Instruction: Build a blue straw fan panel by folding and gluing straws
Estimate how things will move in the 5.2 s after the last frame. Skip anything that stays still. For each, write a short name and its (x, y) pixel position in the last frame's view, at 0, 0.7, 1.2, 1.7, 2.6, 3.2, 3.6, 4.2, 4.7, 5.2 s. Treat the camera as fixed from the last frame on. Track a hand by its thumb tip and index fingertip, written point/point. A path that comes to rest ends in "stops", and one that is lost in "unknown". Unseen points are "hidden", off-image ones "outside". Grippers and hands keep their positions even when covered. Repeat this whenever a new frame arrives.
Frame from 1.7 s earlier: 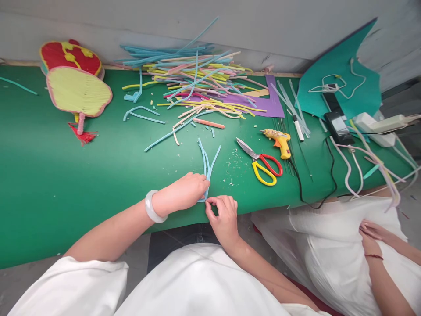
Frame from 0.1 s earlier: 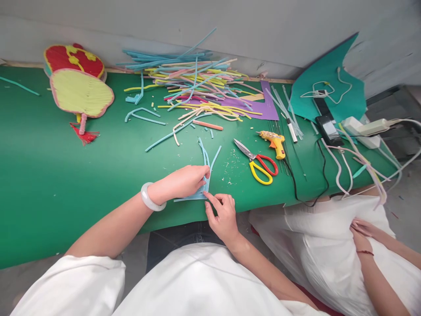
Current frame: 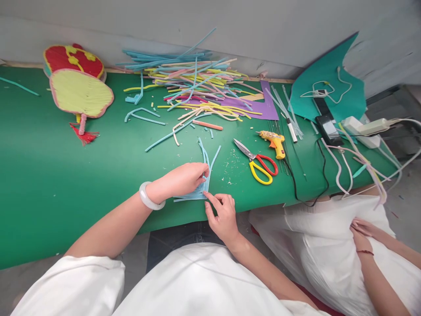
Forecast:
left hand: (202, 177)/(204, 181) (201, 180)/(206, 181) (200, 176)/(204, 179) (199, 179)/(202, 181) (200, 179)/(203, 181) (201, 172)/(204, 171) (199, 203)/(203, 195) (195, 201)/(199, 191) (198, 200)/(202, 194) (197, 199)/(203, 193)
right hand: (208, 203)/(204, 193) (206, 202)/(203, 191) (205, 202)/(203, 191) (204, 202)/(202, 190) (203, 201)/(202, 190) (216, 195)/(209, 185) (209, 198)/(201, 190) (207, 198)/(199, 189) (208, 196)/(198, 192) (208, 196)/(197, 191)

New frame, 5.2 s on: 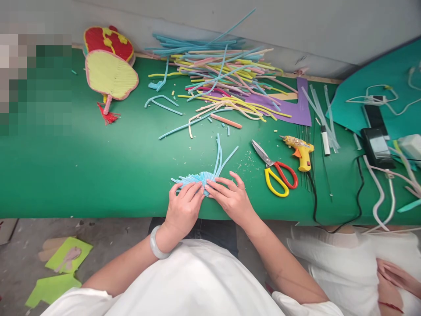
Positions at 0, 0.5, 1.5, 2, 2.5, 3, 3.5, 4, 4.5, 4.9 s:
blue straw fan panel: (205, 179) (205, 179) (205, 178) (205, 179) (205, 180) (202, 182) (196, 181) stops
left hand: (201, 195)/(208, 190) (204, 194)/(206, 193) (204, 193)/(204, 193) (205, 193)/(205, 193) (204, 193)/(206, 188) (182, 197)/(184, 191) (184, 210)/(188, 198) (191, 213)/(188, 192) (189, 212)/(185, 193) (177, 195)/(177, 187)
right hand: (212, 194)/(202, 187) (212, 194)/(202, 188) (211, 195)/(203, 187) (211, 194)/(204, 188) (221, 188)/(215, 182) (214, 196)/(206, 189) (200, 200)/(193, 188) (194, 205)/(189, 187) stops

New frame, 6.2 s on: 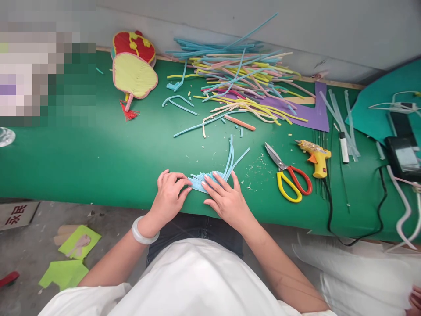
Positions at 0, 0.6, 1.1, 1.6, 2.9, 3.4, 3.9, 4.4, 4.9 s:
blue straw fan panel: (206, 178) (206, 178) (207, 178) (214, 179) (214, 179) (212, 178) (212, 176) (212, 175) (215, 178)
left hand: (189, 187)/(191, 185) (188, 186)/(190, 184) (181, 186)/(183, 183) (189, 194)/(191, 194) (204, 201)/(205, 201) (204, 194)/(205, 188) (227, 199)/(222, 174) (226, 199)/(222, 174) (221, 193)/(220, 172)
right hand: (205, 200)/(201, 184) (206, 200)/(201, 184) (210, 199)/(206, 182) (235, 202)/(232, 189) (225, 203)/(221, 196) (226, 202)/(221, 193) (230, 193)/(228, 184) stops

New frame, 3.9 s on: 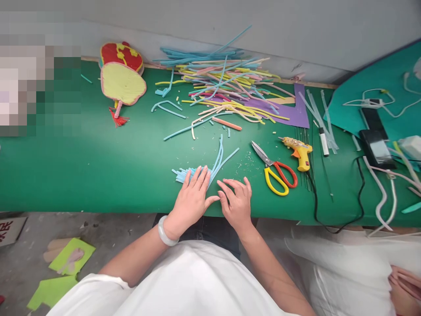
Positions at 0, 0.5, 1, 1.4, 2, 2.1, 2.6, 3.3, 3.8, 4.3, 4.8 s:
blue straw fan panel: (203, 176) (203, 175) (205, 177) (205, 176) (201, 178) (201, 178) (197, 183) (195, 195) (208, 204) (237, 188) (218, 189)
left hand: (218, 197)/(212, 174) (217, 197)/(212, 174) (212, 191)/(210, 171) (212, 192)/(213, 178) (175, 190)/(177, 190) (176, 192)/(178, 193) (169, 198)/(176, 197) (161, 202)/(170, 201) (157, 201)/(166, 200) (226, 221)/(228, 199) (212, 199)/(217, 195)
right hand: (221, 191)/(218, 182) (220, 191)/(217, 182) (221, 191)/(218, 183) (222, 191)/(218, 183) (220, 191)/(218, 181) (214, 192)/(212, 180) (191, 206)/(195, 184) (191, 214)/(190, 196) (214, 212)/(205, 204) (253, 187)/(250, 175) (229, 190)/(225, 182)

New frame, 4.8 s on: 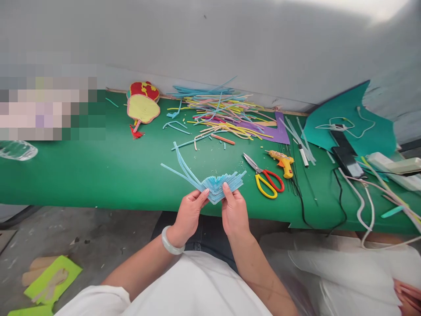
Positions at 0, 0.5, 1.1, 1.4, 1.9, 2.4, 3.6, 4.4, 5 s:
left hand: (211, 190)/(215, 189) (210, 190)/(215, 188) (210, 193)/(214, 190) (210, 193)/(211, 193) (209, 192)/(211, 194) (212, 195)/(213, 197) (212, 195)/(214, 194) (215, 199)/(215, 195) (214, 199)/(213, 195)
right hand: (224, 183)/(221, 180) (224, 183)/(222, 182) (221, 185)/(221, 183) (222, 186)/(222, 183) (220, 187)/(220, 185) (219, 189)/(218, 185) (216, 192)/(213, 189) (219, 191)/(216, 188) (218, 192)/(216, 186)

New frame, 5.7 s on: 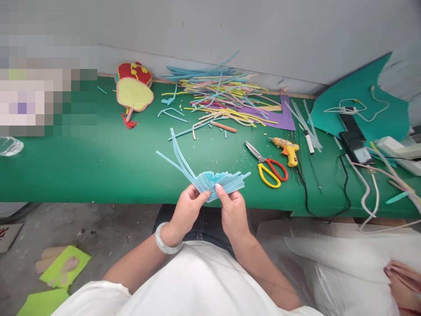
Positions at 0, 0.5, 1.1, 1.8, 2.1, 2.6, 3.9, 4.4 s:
blue straw fan panel: (212, 182) (213, 182) (213, 181) (213, 181) (213, 181) (211, 182) (198, 173) (194, 172)
red and yellow scissors: (264, 162) (264, 162) (264, 162) (264, 162) (264, 162) (264, 162) (264, 163) (265, 173)
left hand: (213, 190)/(212, 184) (213, 190)/(213, 185) (213, 190)/(213, 185) (214, 191)/(213, 185) (214, 191)/(213, 186) (211, 190)/(210, 183) (199, 176)/(200, 173) (194, 176)/(195, 171)
right hand: (217, 184)/(215, 179) (218, 184)/(217, 177) (219, 183)/(216, 178) (219, 183)/(217, 178) (218, 184)/(216, 179) (216, 184)/(214, 181) (266, 175)/(271, 165) (265, 185)/(269, 171)

